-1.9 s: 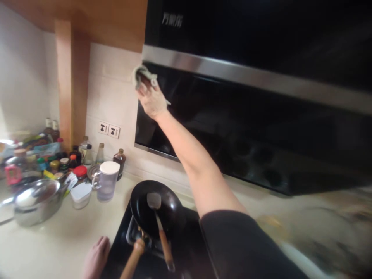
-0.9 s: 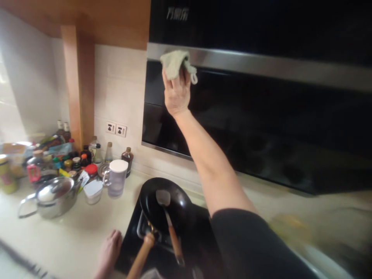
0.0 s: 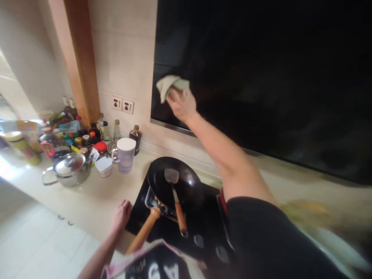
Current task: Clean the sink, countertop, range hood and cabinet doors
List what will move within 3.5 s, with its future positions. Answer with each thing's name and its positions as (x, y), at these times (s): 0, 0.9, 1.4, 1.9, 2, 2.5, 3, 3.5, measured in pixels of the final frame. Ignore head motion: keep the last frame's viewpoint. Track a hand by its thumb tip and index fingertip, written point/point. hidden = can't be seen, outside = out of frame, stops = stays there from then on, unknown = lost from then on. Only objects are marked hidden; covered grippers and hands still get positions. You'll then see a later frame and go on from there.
pale green cleaning cloth: (171, 84) (178, 118) (208, 87) (205, 88) (219, 93) (298, 123) (196, 113) (143, 117)
right hand: (169, 101)/(161, 100) (181, 121)/(173, 120) (194, 97)/(190, 93) (200, 99)/(192, 91) (210, 102)/(205, 94) (258, 122)/(271, 112) (191, 119)/(184, 114) (147, 125)/(141, 124)

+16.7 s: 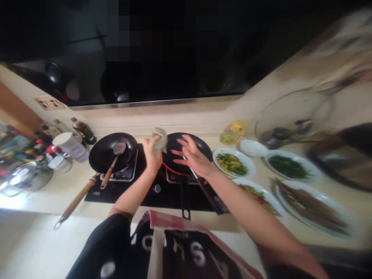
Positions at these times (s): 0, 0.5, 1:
pale green cleaning cloth: (159, 139) (225, 59) (145, 58)
left hand: (156, 144)/(158, 136) (127, 184)/(123, 175) (121, 196)/(121, 191)
right hand: (181, 148)/(180, 139) (223, 63)/(236, 50) (135, 63)/(130, 63)

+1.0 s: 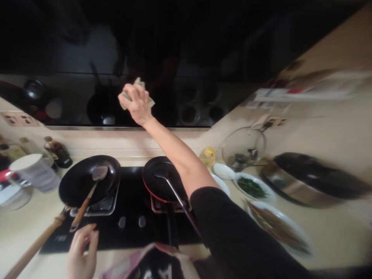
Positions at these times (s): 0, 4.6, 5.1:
pale green cleaning cloth: (137, 93) (155, 22) (119, 78)
right hand: (128, 96)/(123, 94) (143, 30)/(157, 12) (114, 89)/(112, 87)

